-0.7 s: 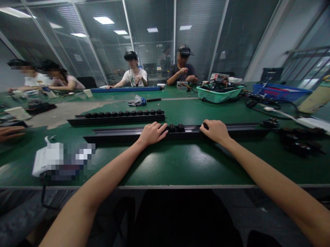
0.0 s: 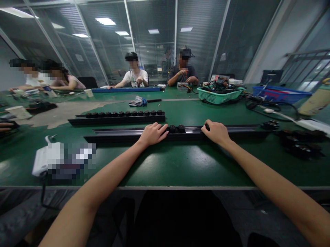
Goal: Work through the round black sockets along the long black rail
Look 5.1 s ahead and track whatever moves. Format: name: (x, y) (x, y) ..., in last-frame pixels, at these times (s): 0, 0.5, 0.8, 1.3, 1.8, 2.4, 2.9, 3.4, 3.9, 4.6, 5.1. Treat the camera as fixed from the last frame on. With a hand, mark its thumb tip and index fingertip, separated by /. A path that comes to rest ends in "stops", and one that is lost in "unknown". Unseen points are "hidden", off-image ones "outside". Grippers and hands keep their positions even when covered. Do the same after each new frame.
round black socket: (207, 126) (209, 126) (210, 125) (211, 125) (214, 125) (215, 125) (216, 125) (218, 126) (220, 126) (224, 125) (225, 125)
right hand: (203, 126)/(205, 127) (205, 126)/(207, 122) (205, 126)/(208, 122) (206, 125)/(210, 123) (208, 125)/(212, 125) (210, 125)/(214, 126) (211, 125)/(216, 127) (213, 125)/(218, 128) (214, 125)/(219, 129) (217, 126)/(221, 124) (218, 126)/(224, 127)

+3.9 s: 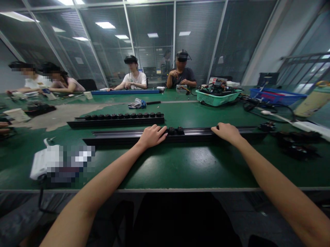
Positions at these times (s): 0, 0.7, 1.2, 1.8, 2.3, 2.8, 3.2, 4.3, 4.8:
round black socket: (218, 128) (222, 127) (224, 127) (225, 127) (228, 127) (229, 127) (231, 127) stops
right hand: (213, 127)/(217, 131) (215, 129)/(219, 127) (216, 128)/(223, 129) (218, 128)/(225, 129) (220, 128)/(227, 129) (222, 128)/(229, 129) (224, 128)/(230, 129) stops

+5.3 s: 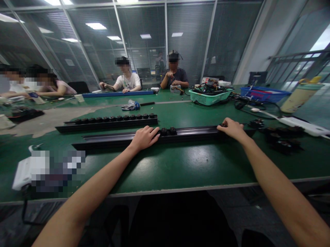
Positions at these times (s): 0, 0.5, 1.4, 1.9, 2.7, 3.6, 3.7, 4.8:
round black socket: (224, 125) (226, 125) (230, 125) (233, 124) (233, 125) (235, 125) stops
right hand: (217, 126)/(223, 127) (219, 126)/(225, 127) (223, 125)/(229, 126) (226, 125)/(231, 125) (226, 126)/(233, 127) (228, 125)/(232, 126) stops

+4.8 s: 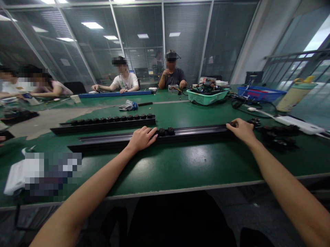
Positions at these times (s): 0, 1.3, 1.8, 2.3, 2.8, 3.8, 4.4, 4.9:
round black socket: (234, 124) (238, 124) (245, 123) (252, 123) (254, 123) hidden hidden hidden
right hand: (226, 125)/(231, 125) (231, 124)/(236, 125) (239, 124)/(243, 124) (245, 123)/(248, 124) (247, 123)/(250, 123) (264, 121)/(262, 125) (215, 125)/(214, 116) (170, 139)/(170, 125)

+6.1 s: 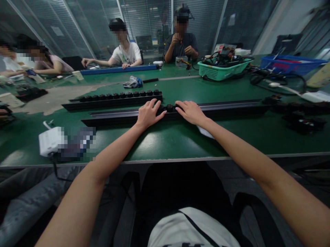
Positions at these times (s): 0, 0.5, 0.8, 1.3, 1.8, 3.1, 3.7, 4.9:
round black socket: (178, 107) (179, 107) (179, 107) (181, 108) (182, 107) (184, 107) (185, 107) (189, 106)
right hand: (176, 108)/(175, 104) (177, 107)/(174, 104) (178, 107)/(176, 105) (180, 108)/(178, 105) (181, 108)/(179, 105) (183, 108)/(182, 106) (183, 106)/(182, 105) (186, 106)/(186, 106)

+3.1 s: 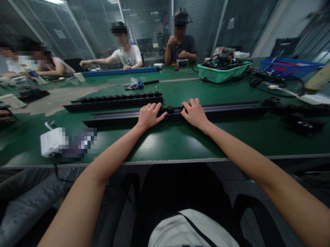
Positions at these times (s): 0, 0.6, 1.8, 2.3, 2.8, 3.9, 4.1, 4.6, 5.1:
round black socket: (185, 108) (186, 108) (189, 108) (193, 106) (193, 106) (198, 105) stops
right hand: (184, 109)/(182, 107) (183, 108)/(182, 107) (187, 108)/(186, 107) (188, 107)/(188, 108) (189, 108)/(189, 107) (193, 107)/(195, 107) stops

